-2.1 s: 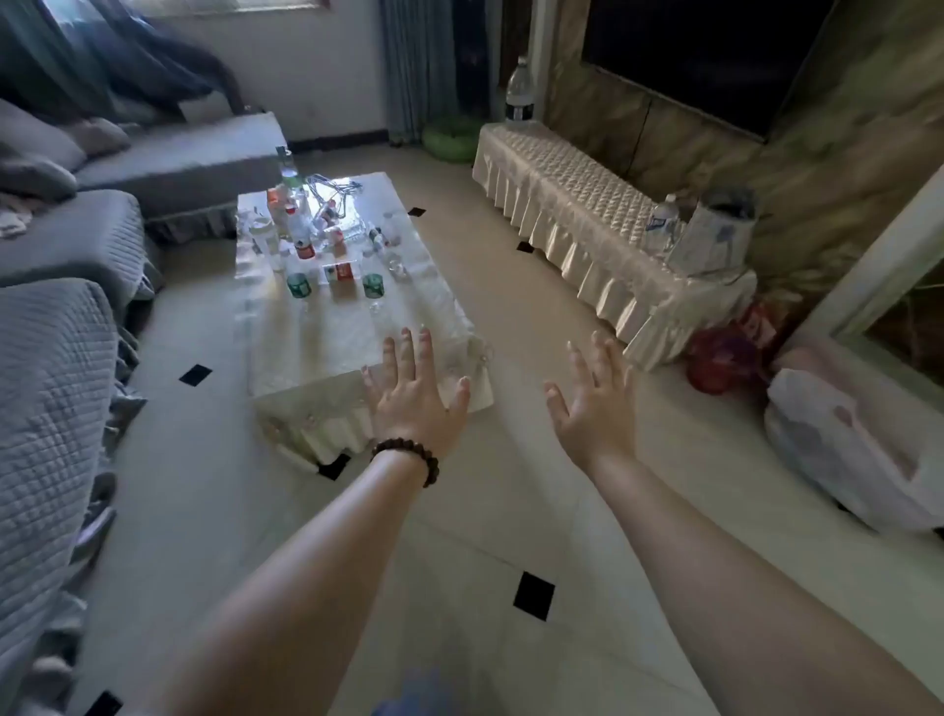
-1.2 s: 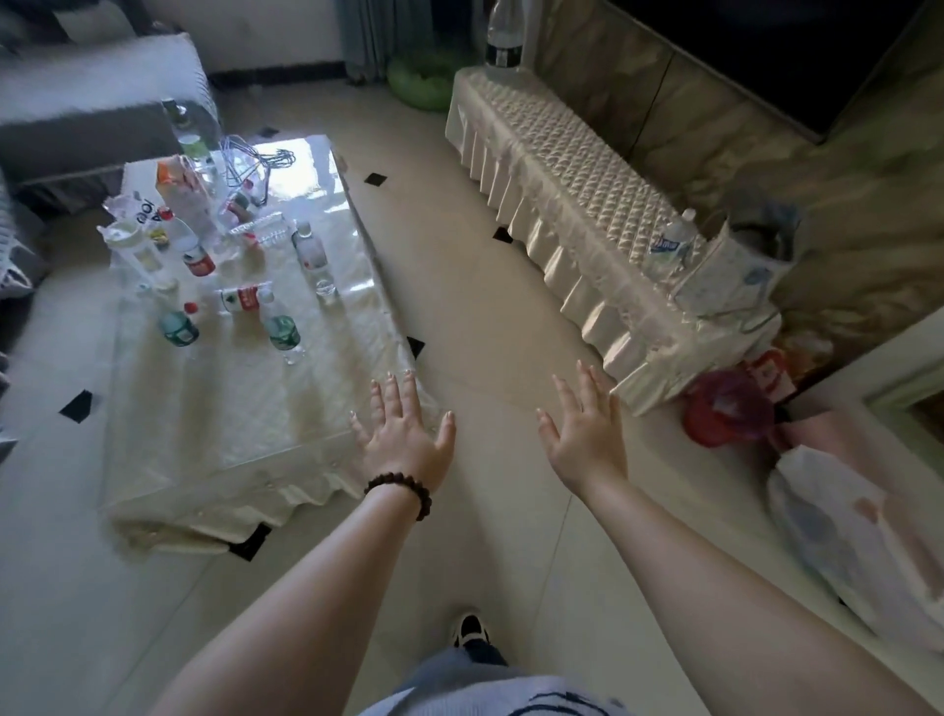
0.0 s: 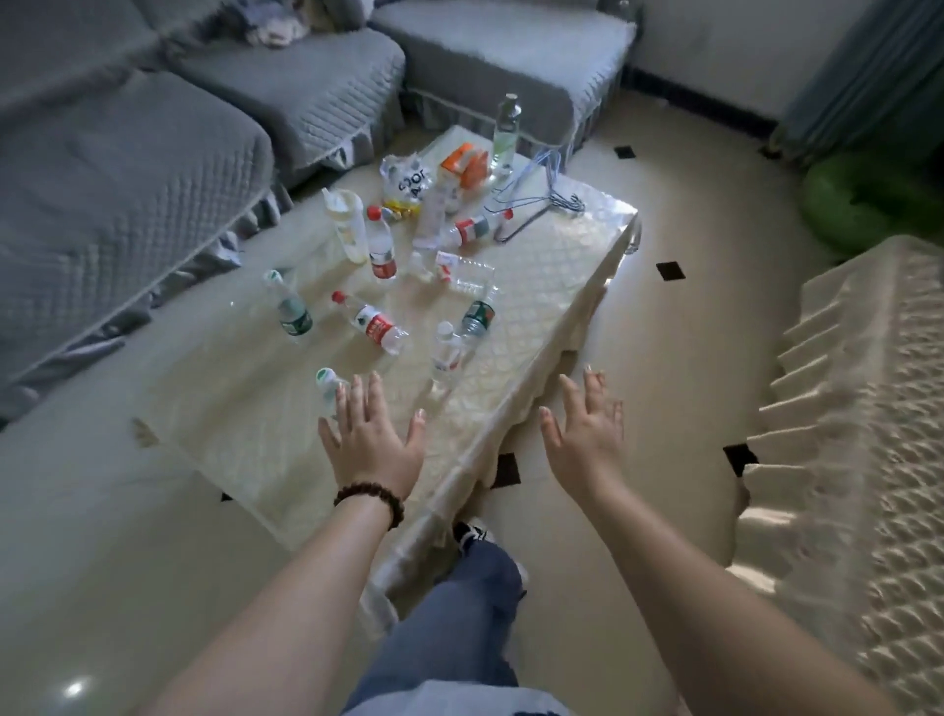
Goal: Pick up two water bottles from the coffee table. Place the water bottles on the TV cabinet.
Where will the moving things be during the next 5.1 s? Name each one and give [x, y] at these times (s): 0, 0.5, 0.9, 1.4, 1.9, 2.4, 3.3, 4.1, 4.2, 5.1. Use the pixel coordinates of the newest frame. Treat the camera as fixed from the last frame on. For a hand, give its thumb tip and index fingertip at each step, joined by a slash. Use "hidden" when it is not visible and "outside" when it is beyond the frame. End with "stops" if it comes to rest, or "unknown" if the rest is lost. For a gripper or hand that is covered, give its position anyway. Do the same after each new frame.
small green-label water bottle: [332, 388] [332, 388] [332, 388] [339, 399] [360, 373] [369, 289] [590, 244] [886, 265] [907, 259] outside
small white-capped bottle with red label: [445, 356] [445, 356] [445, 356] [434, 354] [427, 347] [442, 273] [669, 285] outside outside outside
left hand: [414, 410]/[368, 372] [358, 353]/[311, 339] [355, 368]/[294, 368] [359, 369]/[307, 385] [367, 349]/[349, 362] [382, 248]/[353, 263] [623, 230]/[595, 210] [940, 259]/[908, 235] outside/[928, 232] outside
right hand: [545, 405]/[564, 371] [459, 309]/[465, 283] [437, 341]/[441, 297] [415, 344]/[412, 320] [411, 334]/[407, 315] [425, 248]/[425, 217] [676, 243]/[702, 239] outside outside outside

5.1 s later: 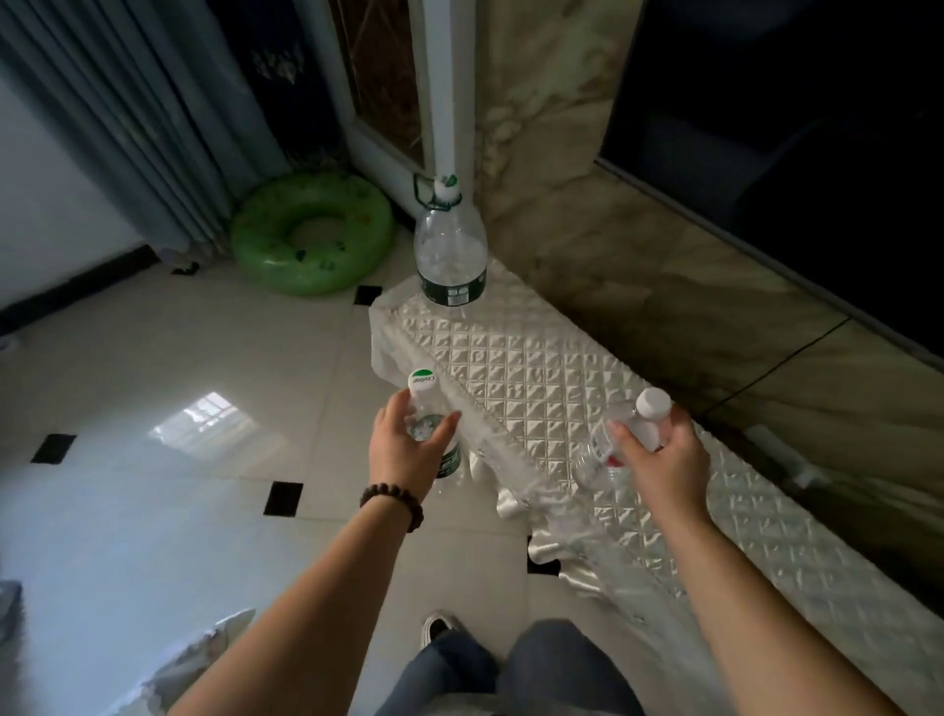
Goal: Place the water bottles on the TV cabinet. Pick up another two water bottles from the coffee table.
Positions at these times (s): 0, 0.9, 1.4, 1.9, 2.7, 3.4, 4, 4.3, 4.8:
small green-label water bottle: [434, 428] [515, 292] [532, 280] [532, 287] [532, 287] [532, 287] hidden hidden hidden
small white-capped bottle with red label: [619, 438] [588, 307] [573, 297] [571, 302] [571, 302] [571, 302] hidden hidden hidden
left hand: [459, 415]/[425, 400] [532, 295]/[518, 276] [544, 282]/[532, 265] [545, 283]/[524, 260] [491, 252]/[466, 225] [302, 432]/[240, 431] outside outside unknown
right hand: [612, 420]/[639, 406] [576, 290]/[597, 290] [556, 288]/[581, 284] [550, 287]/[587, 283] [560, 264]/[580, 243] [369, 365]/[360, 333] outside outside outside

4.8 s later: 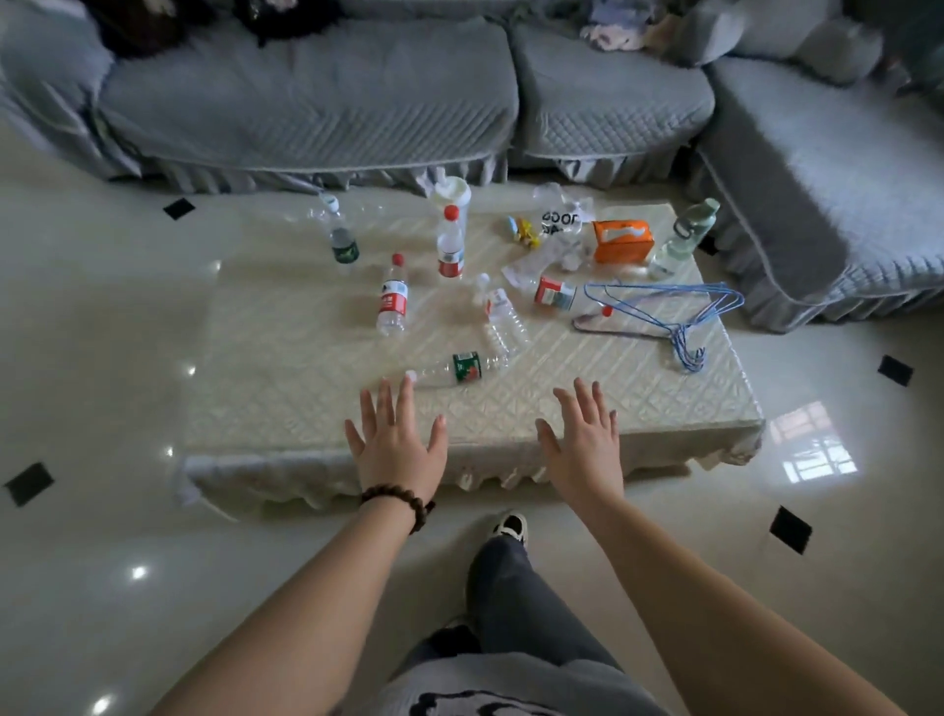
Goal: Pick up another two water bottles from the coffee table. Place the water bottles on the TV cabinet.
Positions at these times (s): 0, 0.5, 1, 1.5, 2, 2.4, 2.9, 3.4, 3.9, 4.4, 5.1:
red-capped bottle with red label: [392, 297] [392, 297] [392, 297] [392, 297] [395, 288] [396, 295] [381, 260] [399, 229] [521, 308] [698, 592] outside
tall green-label water bottle: [459, 369] [459, 369] [459, 369] [458, 365] [452, 311] [449, 305] [450, 263] [488, 262] [585, 401] outside outside
left hand: [437, 413]/[402, 372] [402, 321]/[372, 292] [393, 302]/[371, 280] [390, 312]/[373, 289] [406, 280]/[376, 270] [408, 284]/[383, 286] [396, 249]/[367, 242] [413, 225]/[388, 205] [536, 318]/[527, 281] [723, 649]/[721, 562] outside
right hand: [541, 414]/[557, 383] [489, 320]/[503, 303] [443, 343]/[456, 317] [441, 374]/[439, 346] [434, 312]/[454, 294] [433, 303]/[458, 289] [431, 256]/[463, 247] [464, 247]/[512, 248] [574, 367]/[624, 400] outside outside

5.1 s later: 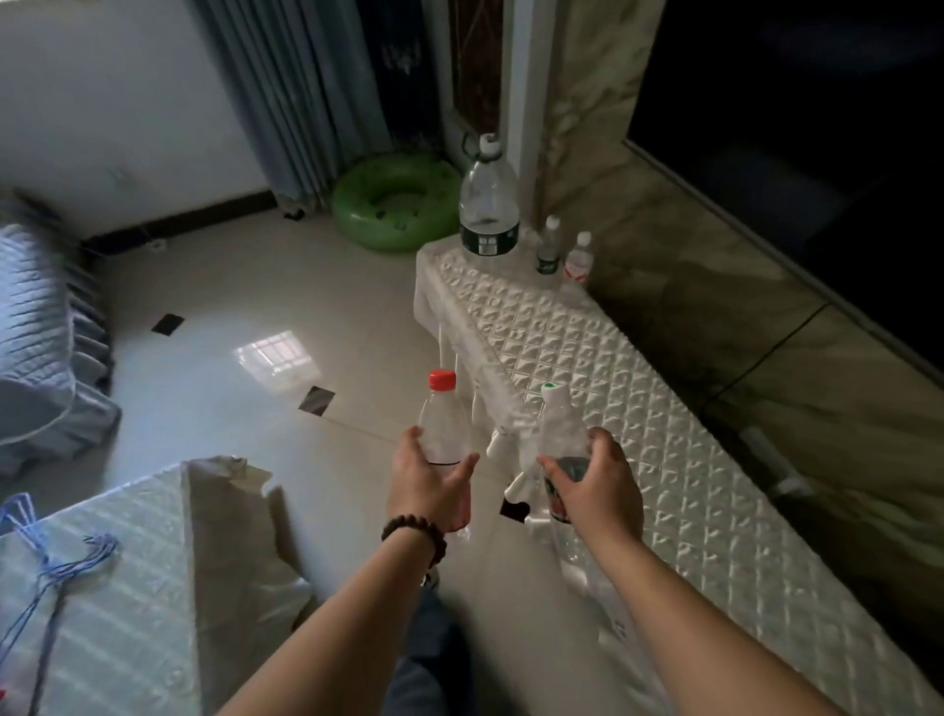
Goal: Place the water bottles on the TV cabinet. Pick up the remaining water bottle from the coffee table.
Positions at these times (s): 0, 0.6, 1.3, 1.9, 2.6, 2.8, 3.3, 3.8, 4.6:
red-capped bottle with red label: [445, 450] [439, 319] [509, 267] [535, 271] [542, 284] stops
tall green-label water bottle: [565, 466] [526, 340] [567, 279] [583, 276] [589, 288] [589, 286] [589, 286] [589, 286] hidden
left hand: [479, 452]/[424, 426] [460, 316]/[428, 299] [522, 273]/[501, 252] [541, 275]/[534, 254] [550, 289]/[534, 260] [548, 276]/[530, 247] [507, 212]/[493, 189] [426, 241]/[396, 224] [233, 456]/[166, 472]
right hand: [539, 452]/[587, 430] [509, 327]/[554, 325] [553, 272]/[587, 267] [567, 279]/[594, 271] [573, 287]/[609, 285] [577, 280]/[616, 279] [559, 237]/[583, 220] [486, 234]/[491, 216] [285, 386]/[272, 368]

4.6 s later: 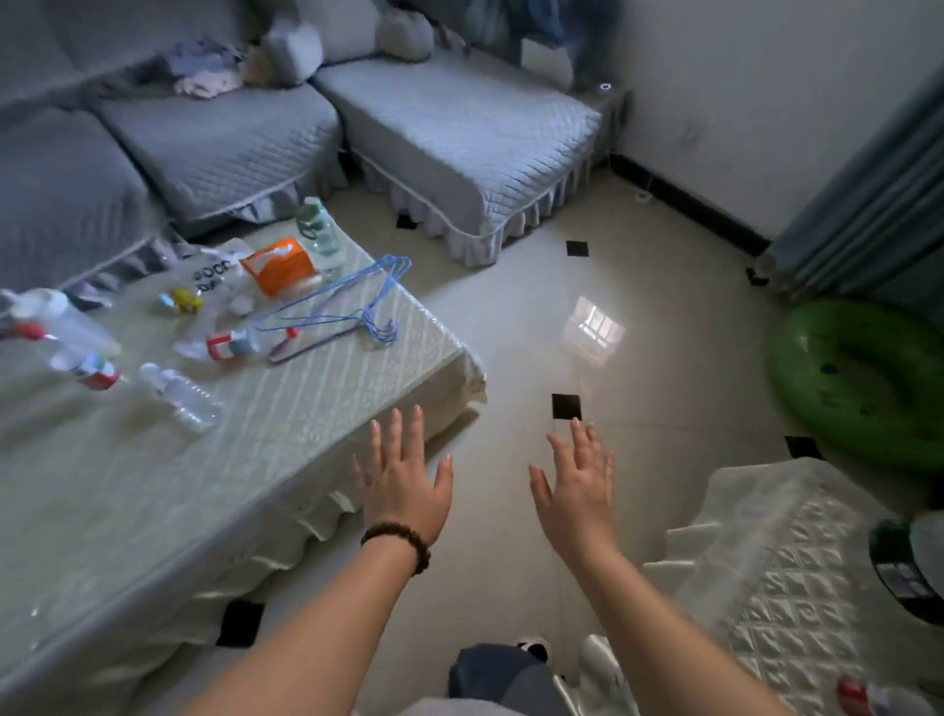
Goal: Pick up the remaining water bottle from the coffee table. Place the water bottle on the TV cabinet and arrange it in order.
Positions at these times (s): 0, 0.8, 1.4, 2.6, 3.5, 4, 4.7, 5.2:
small green-label water bottle: hidden outside outside outside outside outside [167, 473] [427, 630]
ribbed clear bottle with white cap: [183, 397] [183, 397] [183, 397] [122, 401] outside outside [215, 522] outside
left hand: [444, 450]/[411, 404] outside outside outside outside outside [179, 473]/[184, 421] [449, 669]/[464, 576]
right hand: [534, 459]/[549, 430] [102, 533]/[118, 488] [70, 410]/[87, 382] [102, 413]/[127, 381] outside outside [211, 500]/[279, 492] outside

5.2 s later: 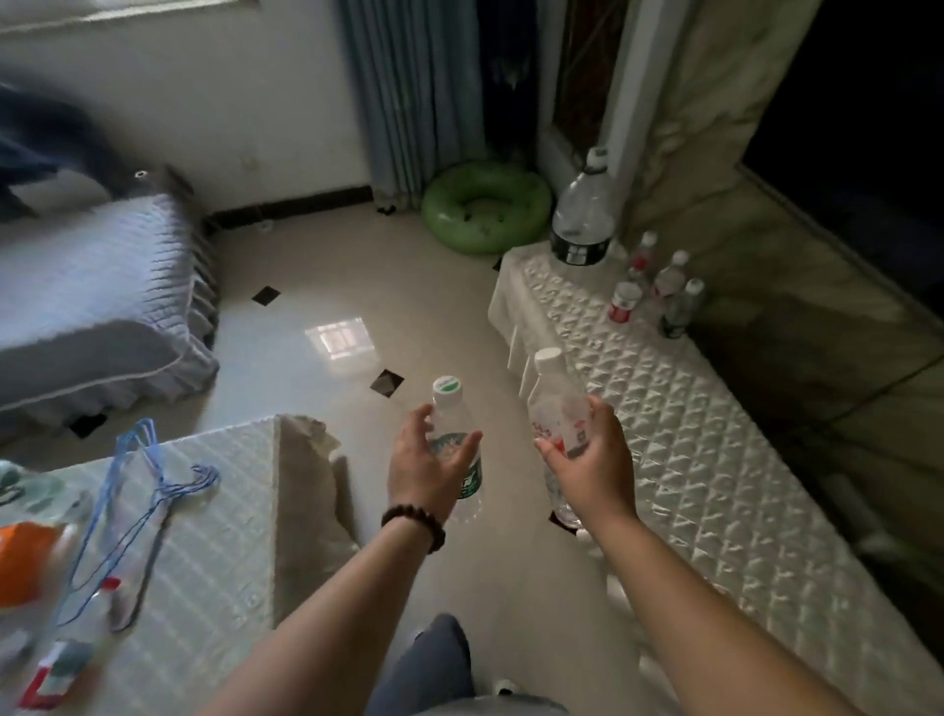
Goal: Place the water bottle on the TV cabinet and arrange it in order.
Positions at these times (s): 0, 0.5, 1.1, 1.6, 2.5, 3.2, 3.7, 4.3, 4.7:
small green-label water bottle: [454, 447] [546, 345] [610, 308] [635, 323] [627, 331] [628, 331] [628, 331] [628, 331] hidden
ribbed clear bottle with white cap: [562, 431] [639, 336] [693, 306] [692, 316] [671, 327] [670, 300] [668, 273] hidden hidden
left hand: [479, 434]/[437, 408] [569, 333]/[545, 309] [632, 295]/[615, 277] [652, 317]/[638, 298] [648, 320]/[629, 296] [618, 264]/[594, 240] [494, 299]/[458, 283] [323, 551]/[257, 574] outside
right hand: [536, 438]/[577, 399] [618, 349]/[663, 335] [671, 313]/[709, 315] [671, 324]/[706, 327] [650, 337]/[685, 331] [670, 277]/[688, 268] [552, 277]/[555, 264] [385, 472]/[371, 443] [262, 608]/[238, 574]

